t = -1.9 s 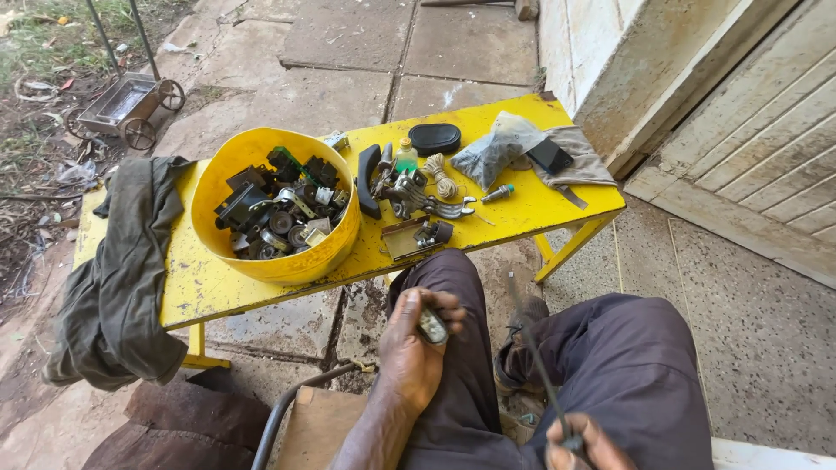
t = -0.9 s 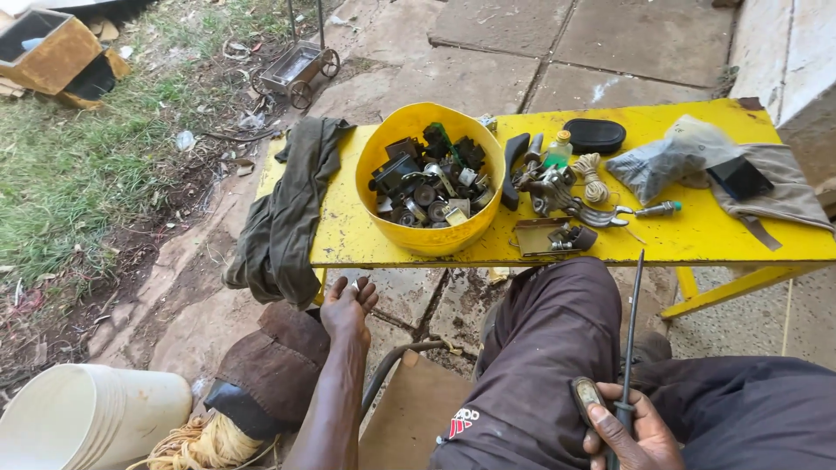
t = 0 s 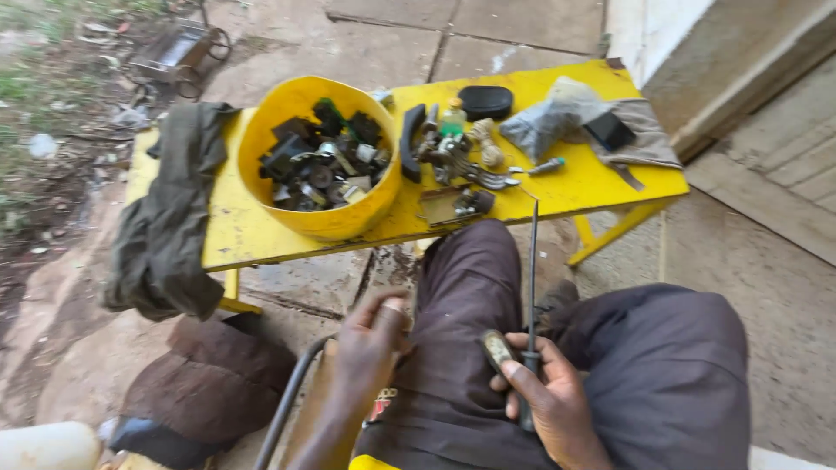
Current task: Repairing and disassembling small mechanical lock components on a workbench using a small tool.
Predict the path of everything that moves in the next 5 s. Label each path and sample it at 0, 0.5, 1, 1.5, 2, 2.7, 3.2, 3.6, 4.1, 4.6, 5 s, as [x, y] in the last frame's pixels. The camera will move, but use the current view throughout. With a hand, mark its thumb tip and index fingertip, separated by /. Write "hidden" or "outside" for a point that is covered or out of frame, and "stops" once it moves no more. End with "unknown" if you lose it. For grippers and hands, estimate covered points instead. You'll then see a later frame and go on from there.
long screwdriver with dark handle: [532, 316] [551, 322] [525, 343] [711, 372] [681, 345] [686, 358] [625, 349] [606, 364] [575, 348] [585, 358] [569, 362]
small black oval casing: [498, 351] [516, 354] [497, 347] [438, 321] hidden hidden hidden [519, 367] [495, 351] [494, 346] [489, 340]
small flat metal plate: [498, 350] [512, 353] [529, 379] [547, 404] [547, 404] [551, 373] [554, 352] [544, 362] [538, 348] [542, 358] [521, 369]
left hand: [399, 308]/[407, 296] [505, 357]/[517, 323] [478, 333]/[493, 312] [430, 307]/[458, 298] [510, 359]/[531, 341] [564, 379]/[552, 368] [561, 372]/[552, 334] [557, 390]/[558, 360] [489, 341]/[513, 307] [496, 326]/[510, 328] [489, 322]/[508, 322]
right hand: [509, 364]/[509, 344] [526, 368]/[522, 345] [515, 393]/[513, 383] [671, 380]/[644, 396] [663, 346]/[626, 353] [657, 354]/[627, 359] [579, 369]/[570, 349] [568, 378]/[560, 371] [545, 375]/[543, 349] [553, 381]/[549, 370] [541, 381]/[536, 387]

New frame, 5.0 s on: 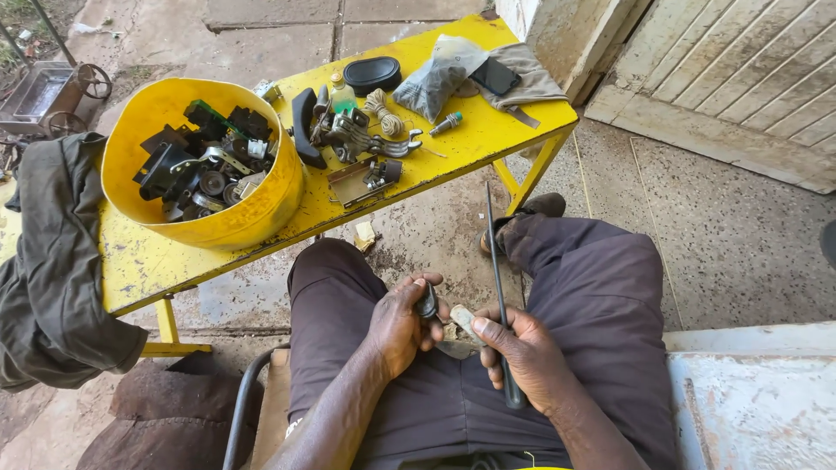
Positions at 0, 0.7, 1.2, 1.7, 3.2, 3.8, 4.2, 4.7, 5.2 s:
long screwdriver with dark handle: [500, 298] [488, 304] [491, 304] [494, 300] [519, 286] [513, 287] [516, 291] stops
small black oval casing: [426, 300] [435, 293] [445, 296] [426, 293] [441, 280] [468, 305] [477, 319] [481, 319] [452, 309]
small flat metal plate: [465, 320] [459, 322] [460, 318] [465, 322] [479, 303] [485, 338] [498, 339] [503, 336] [496, 328]
left hand: [422, 282]/[440, 278] [426, 278]/[440, 263] [434, 298]/[456, 267] [422, 296]/[430, 270] [430, 278]/[441, 263] [451, 297]/[470, 289] [469, 313]/[460, 323] [455, 325]/[478, 298] [444, 312]/[465, 289]
right hand: [479, 323]/[477, 330] [466, 331]/[464, 326] [468, 328]/[468, 329] [474, 332]/[476, 335] [486, 314]/[491, 314] [486, 311]/[483, 307] [490, 308]/[485, 315] [495, 304]/[492, 309] [493, 314]/[487, 299]

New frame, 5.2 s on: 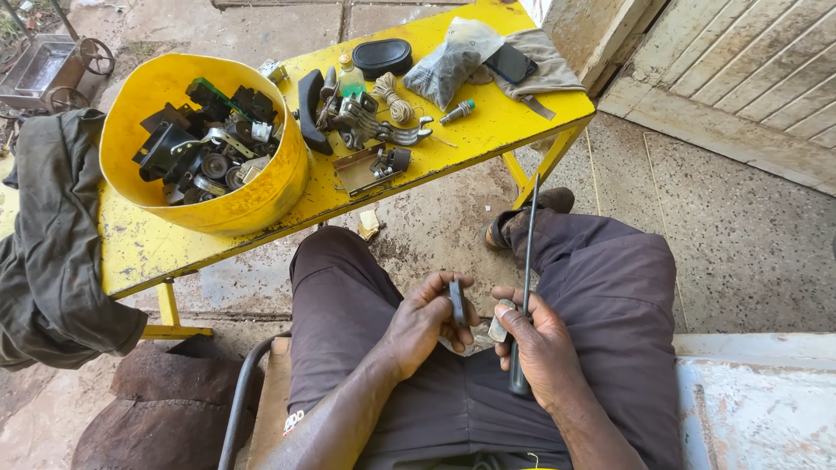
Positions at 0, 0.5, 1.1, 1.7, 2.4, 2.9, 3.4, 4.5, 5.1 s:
long screwdriver with dark handle: [528, 285] [526, 280] [528, 280] [525, 277] [525, 276] [527, 278] [538, 273] [502, 278] [526, 270]
small black oval casing: [457, 303] [452, 293] [438, 299] [445, 306] [448, 310] [455, 294] [446, 298] [461, 320] [472, 306]
small flat metal plate: [500, 322] [499, 318] [500, 318] [490, 322] [494, 325] [486, 313] [492, 305] [462, 323] [473, 312]
left hand: [449, 305]/[471, 282] [453, 293]/[467, 260] [431, 264]/[463, 280] [414, 250]/[475, 290] [417, 250]/[487, 290] [464, 311]/[479, 267] [443, 261]/[470, 292] [465, 283]/[469, 308] [468, 295]/[473, 299]
right hand: [499, 309]/[492, 294] [499, 317]/[491, 287] [499, 315]/[493, 286] [489, 319]/[489, 295] [494, 315]/[492, 295] [492, 314]/[492, 288] [500, 307]/[503, 283] [473, 319]/[477, 303] [488, 309]/[492, 300]

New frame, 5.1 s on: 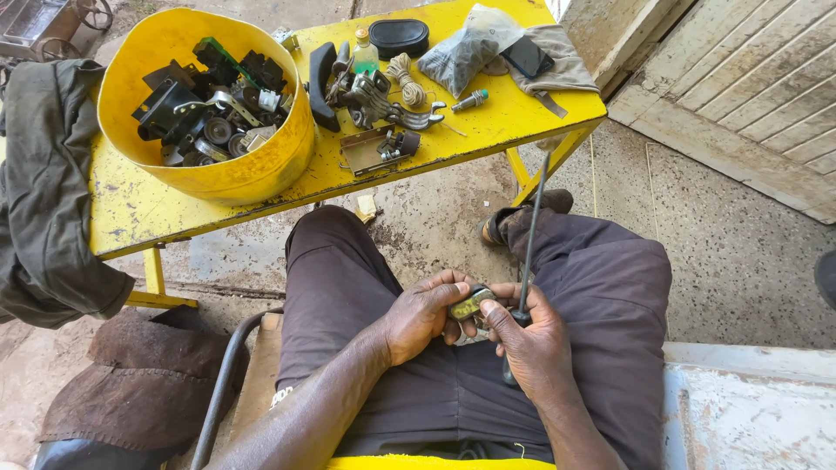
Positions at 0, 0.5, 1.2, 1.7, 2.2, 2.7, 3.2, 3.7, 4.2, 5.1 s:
long screwdriver with dark handle: [528, 268] [532, 269] [556, 278] [584, 272] [571, 272] [564, 280] [539, 281] [532, 289] [532, 285] [538, 283]
small black oval casing: [470, 299] [473, 289] [470, 284] [474, 296] [477, 300] [477, 296] [479, 295] [478, 300] [477, 299] [486, 304]
small flat metal plate: [470, 305] [480, 297] [499, 283] [517, 287] [509, 290] [501, 292] [479, 295] [478, 300] hidden hidden
left hand: [468, 288]/[472, 292] [476, 300]/[485, 286] [464, 293]/[482, 275] [467, 296]/[482, 277] [470, 298]/[486, 280] [477, 316]/[488, 274] [482, 315]/[488, 276] [487, 320]/[495, 288] [479, 308]/[475, 297] [483, 311]/[484, 294]
right hand: [486, 304]/[490, 295] [489, 305]/[497, 301] [522, 296]/[525, 293] [538, 287]/[543, 285] [530, 289]/[531, 280] [520, 292]/[525, 288] [505, 299]/[502, 292] [499, 303]/[496, 290] [491, 312]/[502, 296] [487, 317]/[506, 312]

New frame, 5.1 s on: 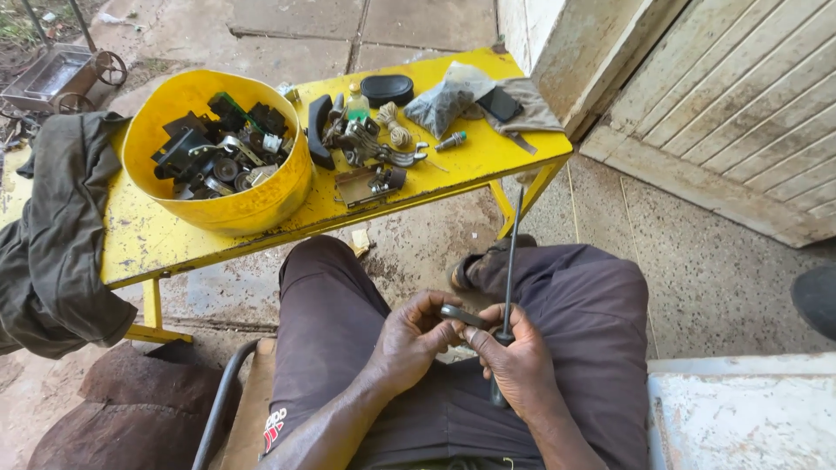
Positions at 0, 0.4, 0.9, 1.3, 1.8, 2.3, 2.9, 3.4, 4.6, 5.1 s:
long screwdriver with dark handle: [509, 295] [501, 279] [497, 283] [476, 292] [494, 287] [496, 288] [493, 284] [492, 277] [453, 304] [463, 291]
small black oval casing: [464, 316] [455, 314] [457, 307] [444, 303] [461, 309] [468, 306] [464, 306] [463, 302] [403, 335] [421, 359]
small flat metal plate: hidden hidden [455, 310] [443, 309] [461, 313] [467, 309] [462, 308] [461, 304] [404, 336] [421, 361]
tiny metal fastener: hidden hidden hidden hidden hidden hidden hidden hidden [403, 275] [438, 309]
left hand: [460, 322]/[461, 307] [450, 315]/[453, 301] [445, 310]/[454, 311] [442, 303]/[440, 305] [453, 314]/[450, 323] [387, 271]/[394, 271] [164, 276]/[173, 277] [172, 270]/[173, 281] [393, 276]/[404, 292] [433, 300]/[432, 319]
right hand: [465, 328]/[482, 323] [470, 327]/[480, 319] [465, 318]/[470, 315] [452, 320]/[457, 318] [467, 311]/[471, 305] [472, 308]/[478, 304] [469, 305]/[470, 301] [467, 304]/[471, 301] [432, 320]/[434, 322] [447, 308]/[442, 310]

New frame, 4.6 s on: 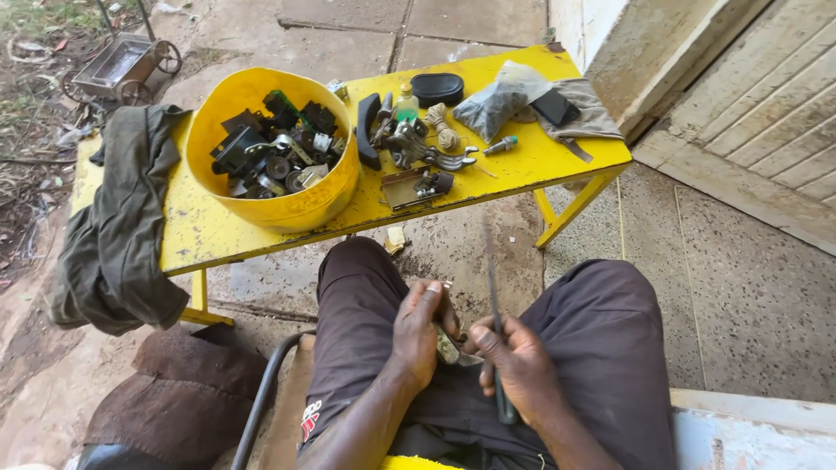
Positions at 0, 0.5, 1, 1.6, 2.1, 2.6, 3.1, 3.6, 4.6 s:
long screwdriver with dark handle: [496, 317] [508, 305] [510, 310] [495, 318] [472, 314] [517, 302] [510, 304] [517, 304] [510, 305]
small black oval casing: [444, 346] [462, 372] [456, 367] [452, 364] [455, 368] [483, 350] [481, 348] [472, 345] [476, 343]
small flat metal plate: [445, 347] [462, 375] [456, 369] [452, 364] [455, 368] [484, 346] [480, 347] stops
tiny metal fastener: [447, 285] [481, 322] [484, 328] [468, 354] [450, 351] [482, 338] [472, 336] stops
left hand: [437, 284]/[448, 302] [477, 312]/[475, 331] [442, 299]/[477, 319] [421, 296]/[473, 298] [425, 304]/[459, 296] [471, 348]/[475, 323] [466, 344]/[469, 311] [466, 337]/[473, 318] [474, 342]/[478, 321]
right hand: [475, 332]/[476, 334] [490, 321]/[484, 322] [495, 330]/[491, 330] [475, 356]/[471, 344] [457, 356]/[457, 353] [488, 338]/[487, 332] [478, 342]/[484, 332] [490, 346]/[489, 339] [489, 347]/[485, 328]

